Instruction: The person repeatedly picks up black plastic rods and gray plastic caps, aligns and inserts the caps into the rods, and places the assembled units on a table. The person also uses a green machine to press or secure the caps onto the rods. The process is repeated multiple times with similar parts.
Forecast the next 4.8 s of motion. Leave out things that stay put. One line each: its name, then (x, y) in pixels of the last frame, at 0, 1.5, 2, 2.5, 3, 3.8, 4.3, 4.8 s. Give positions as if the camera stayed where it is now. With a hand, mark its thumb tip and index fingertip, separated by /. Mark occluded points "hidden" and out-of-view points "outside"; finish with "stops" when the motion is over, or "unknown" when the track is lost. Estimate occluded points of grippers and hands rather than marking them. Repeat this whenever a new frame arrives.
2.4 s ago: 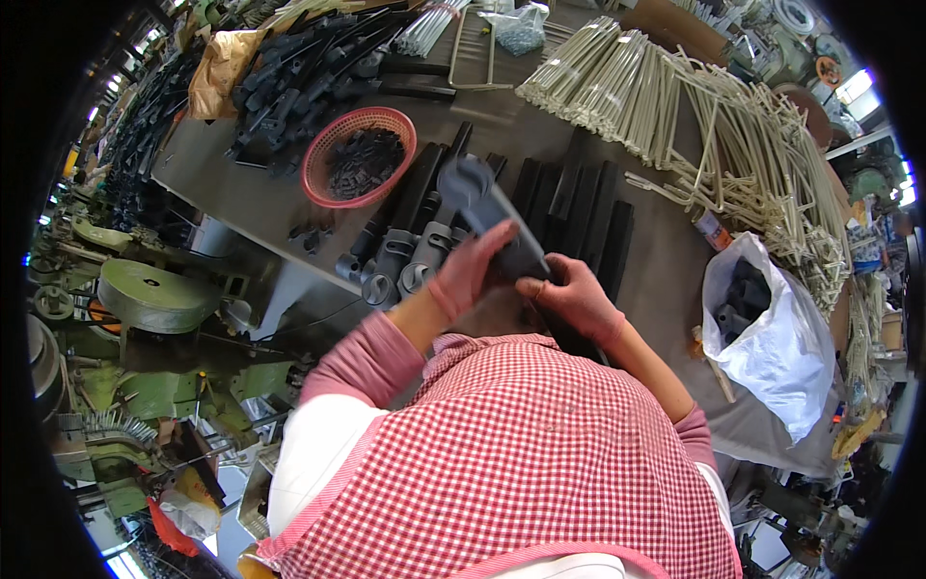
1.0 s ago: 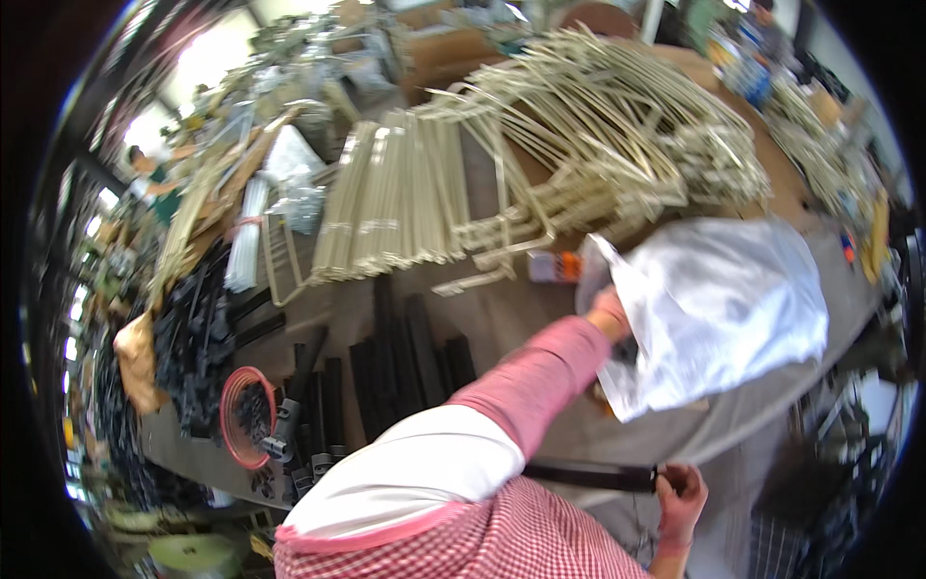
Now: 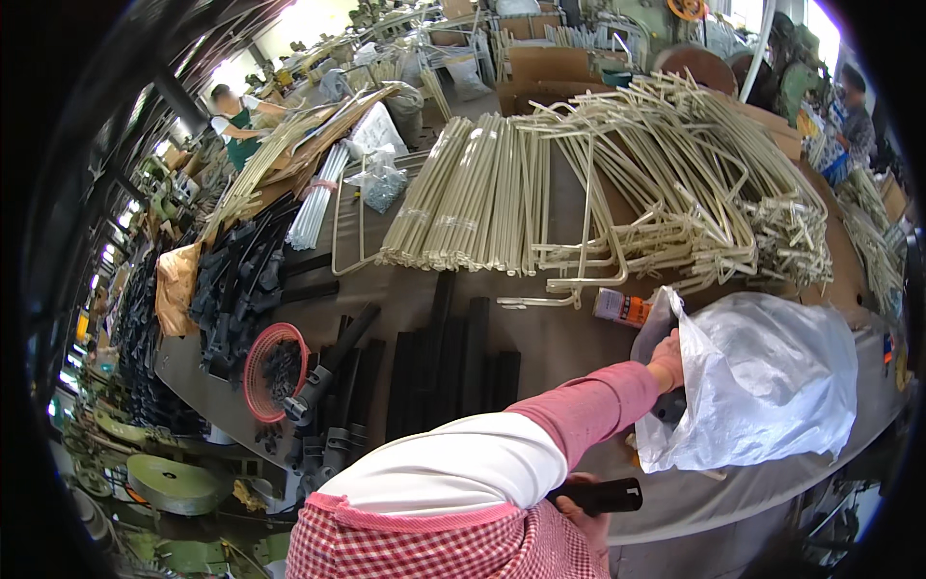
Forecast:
gray plastic cap: hidden (214, 402) (206, 384) (267, 416) (328, 459) hidden hidden hidden
black slotted rod: (590, 496) (343, 446) (325, 421) (351, 477) (357, 394) (365, 390) stops
gray plastic cap: hidden hidden hidden hidden hidden hidden (575, 339) (289, 321)
black slotted rod: hidden hidden hidden hidden hidden (554, 439) (546, 419) (478, 396)
left hand: (694, 375)/(696, 354) (223, 424)/(225, 379) (211, 375)/(220, 363) (273, 423)/(290, 409) (329, 438)/(343, 433) (632, 345)/(635, 330) (575, 354)/(589, 346) (282, 320)/(307, 300)
right hand: (563, 504)/(583, 479) (352, 489)/(363, 475) (392, 480)/(341, 444) (388, 493)/(342, 457) (512, 452)/(521, 432) (551, 463)/(579, 436) (557, 453)/(569, 423) (452, 470)/(462, 452)

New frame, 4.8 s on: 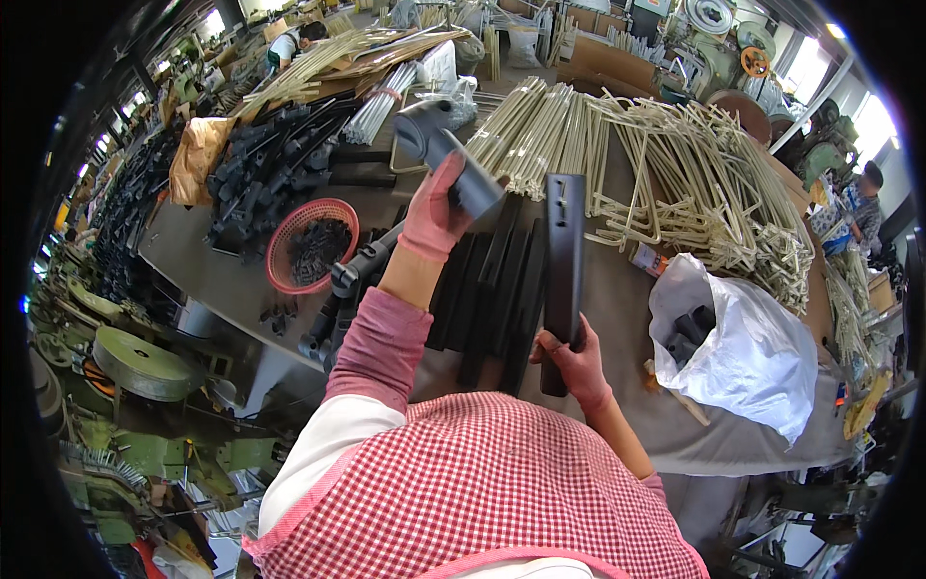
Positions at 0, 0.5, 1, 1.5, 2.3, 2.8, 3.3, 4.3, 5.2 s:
gray plastic cap: (446, 159) (438, 149) (348, 338) (354, 331) (380, 278) stops
black slotted rod: (563, 282) (510, 296) (455, 317) (405, 266) (424, 229) stops
gray plastic cap: hidden hidden hidden hidden hidden hidden hidden (527, 256) (449, 243)
black slotted rod: hidden hidden hidden hidden hidden (594, 349) (627, 401) (578, 299) (497, 355)
left hand: (446, 153)/(467, 149) (455, 157)/(475, 154) (360, 316)/(377, 312) (381, 318)/(396, 315) (458, 324)/(430, 314) (609, 335)/(600, 336) (690, 324)/(699, 330) (523, 292)/(547, 261) (458, 276)/(473, 270)
right hand: (542, 337)/(549, 324) (503, 371)/(510, 354) (568, 316)/(573, 309) (527, 372)/(530, 368) (549, 367)/(551, 363) (603, 361)/(616, 337) (609, 392)/(614, 387) (565, 300)/(545, 274) (498, 332)/(480, 332)

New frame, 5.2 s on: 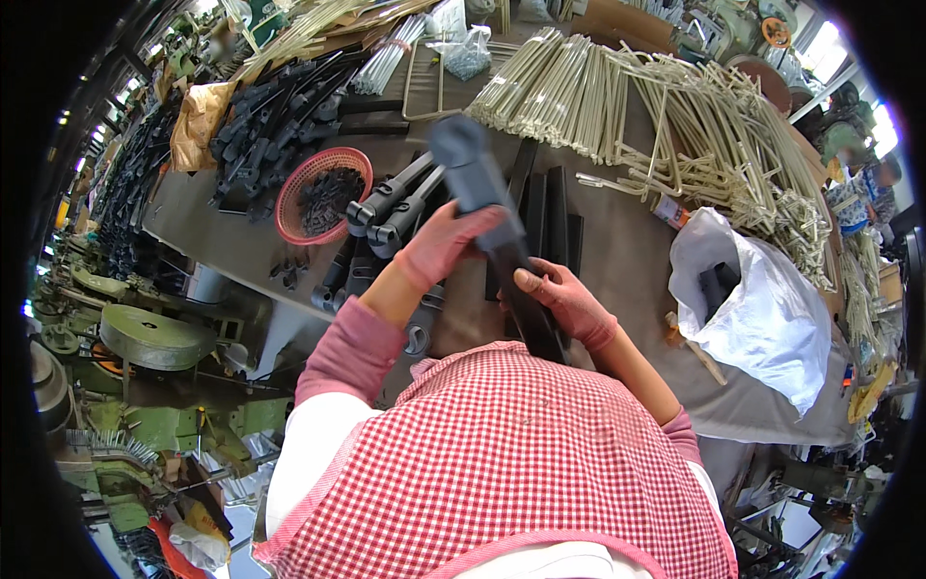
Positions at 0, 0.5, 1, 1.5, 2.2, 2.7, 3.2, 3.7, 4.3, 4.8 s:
gray plastic cap: (475, 179) (387, 304) hidden hidden hidden hidden hidden hidden hidden hidden
black slotted rod: (525, 297) (423, 235) hidden hidden hidden hidden hidden hidden hidden hidden
gray plastic cap: hidden hidden hidden hidden (563, 69) (471, 85) (455, 198) (409, 306) hidden hidden
black slotted rod: (574, 246) (574, 246) (656, 303) (708, 336) (615, 225) (578, 194) (569, 236) (437, 229) hidden hidden
black slotted rod: hidden hidden hidden hidden hidden hidden hidden hidden (742, 309) (693, 325)
left hand: (485, 213)/(498, 209) (386, 288)/(413, 287) (652, 275)/(654, 264) (665, 305)/(666, 299) (529, 68)/(567, 67) (472, 66)/(502, 69) (476, 201)/(490, 198) (440, 281)/(458, 286) (679, 275)/(683, 273) (676, 269)/(673, 268)
right hand: (528, 272)/(506, 273) (553, 320)/(578, 291) (612, 360)/(618, 345) (652, 363)/(661, 345) (603, 273)/(580, 260) (584, 265)/(620, 213) (574, 254)/(574, 208) (543, 288)/(546, 269) (665, 332)/(702, 311) (627, 340)/(636, 329)

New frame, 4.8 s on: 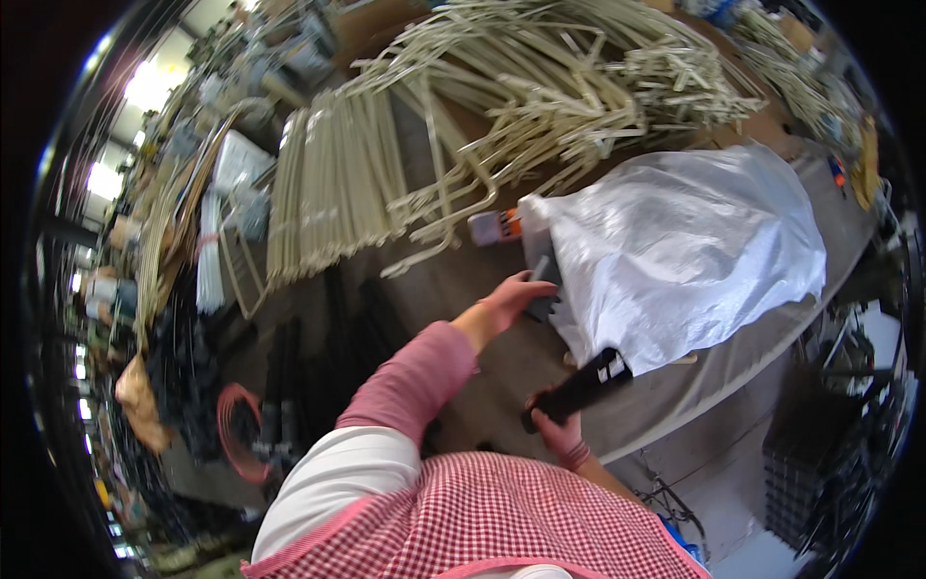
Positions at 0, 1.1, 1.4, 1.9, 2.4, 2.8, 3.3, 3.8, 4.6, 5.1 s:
gray plastic cap: (543, 288) (211, 426) (196, 450) (206, 482) (228, 467) (412, 452) (455, 429) (482, 433) (456, 422) (241, 460)
black slotted rod: (577, 389) (324, 542) (311, 560) (285, 555) (416, 540) (403, 473) (403, 473) (403, 473) (403, 473) (349, 462)
wooden-handled mallet: (620, 369) (620, 369) (620, 369) (620, 369) (620, 369) (620, 369) (576, 349) (481, 317) (517, 360) hidden
left hand: (552, 282)/(553, 274) (200, 428)/(213, 396) (212, 456)/(214, 435) (212, 486)/(219, 464) (222, 455)/(234, 441) (435, 476)/(437, 455) (470, 454)/(452, 434) (481, 458)/(468, 439) (470, 453)/(457, 430) (248, 462)/(268, 438)
right hand: (532, 416)/(536, 397) (390, 506)/(399, 484) (375, 522)/(403, 511) (372, 538)/(389, 529) (470, 506)/(479, 494) (560, 365)/(565, 349) (590, 356)/(599, 343) (481, 306)/(494, 310) (512, 366)/(530, 352) (368, 450)/(371, 427)

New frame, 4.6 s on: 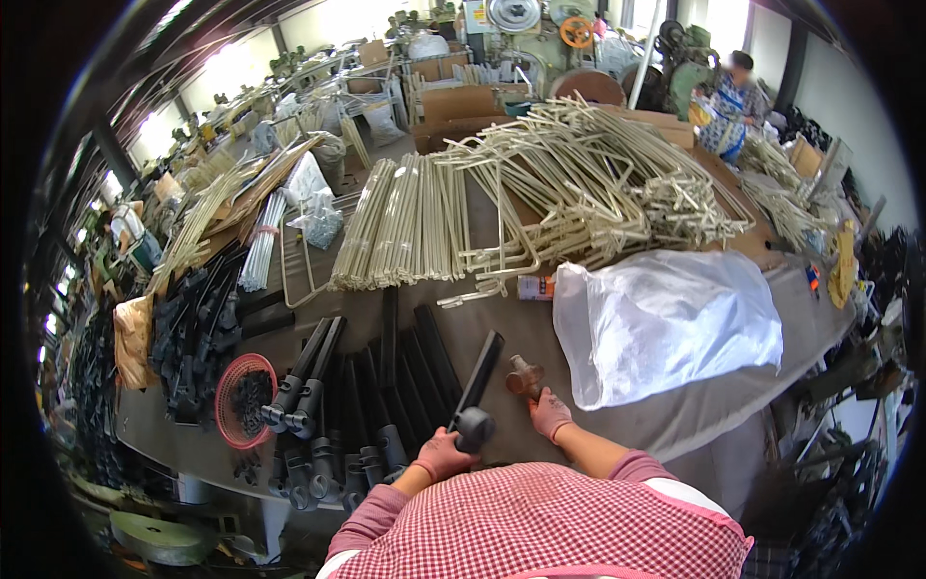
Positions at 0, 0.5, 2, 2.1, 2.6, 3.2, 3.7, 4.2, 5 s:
gray plastic cap: (472, 430) (320, 361) (325, 366) (274, 361) (454, 434) (456, 440) (434, 428) (272, 344) (318, 400)
black slotted rod: (479, 376) (441, 367) (430, 441) (471, 435) (477, 388) (477, 388) (477, 388) (401, 407) (400, 465)
wooden-handled mallet: (531, 391) hidden (499, 407) (499, 407) (537, 401) (531, 346) (548, 376) (554, 398) (554, 398)
left hand: (479, 457)/(469, 441) (334, 358)/(361, 347) (325, 353)/(342, 350) (277, 339)/(301, 333) (467, 439)/(474, 436) (463, 445)/(472, 445) (445, 433)/(453, 426) (271, 327)/(288, 317) (336, 402)/(354, 386)
right hand: (526, 396)/(540, 389) (441, 381)/(442, 370) (465, 467)/(455, 455) (497, 453)/(489, 440) (550, 419)/(562, 412) (534, 359)/(541, 380) (530, 388)/(545, 387) (419, 436)/(422, 412) (414, 475)/(404, 444)

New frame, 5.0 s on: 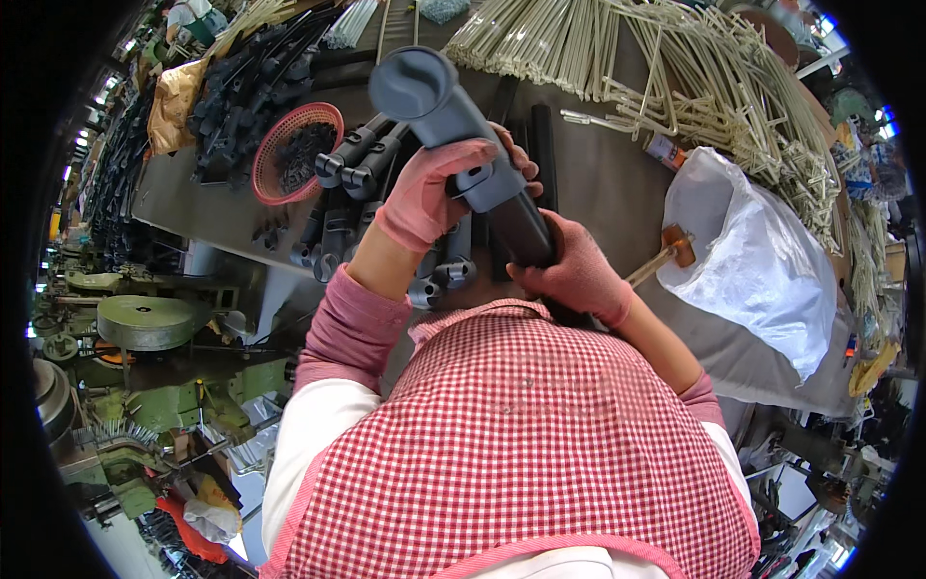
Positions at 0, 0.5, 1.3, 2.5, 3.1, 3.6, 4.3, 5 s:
gray plastic cap: (449, 127) (332, 267) (341, 267) (346, 250) stops
black slotted rod: (530, 246) (369, 173) (392, 190) (394, 173) stops
gray plastic cap: hidden hidden hidden hidden (606, 213) (566, 234) (541, 240) (544, 275)
black slotted rod: hidden hidden (509, 119) (511, 109) (614, 157) (556, 184) (564, 135) (615, 126)
wooden-handled mallet: (660, 258) (655, 262) (633, 212) (587, 253) stops
left hand: (472, 138)/(497, 130) (318, 238)/(336, 226) (335, 246)/(355, 238) (491, 169)/(469, 141) (540, 205)/(556, 164) (517, 193)/(530, 165) (554, 262)/(551, 221) (544, 291)/(535, 285)
right hand: (512, 270)/(511, 229) (636, 254)/(646, 262) (633, 191)/(631, 200) (728, 242)/(732, 241) (624, 208)/(614, 163) (561, 193)/(563, 182) (602, 179)/(617, 158) (623, 193)/(638, 191)

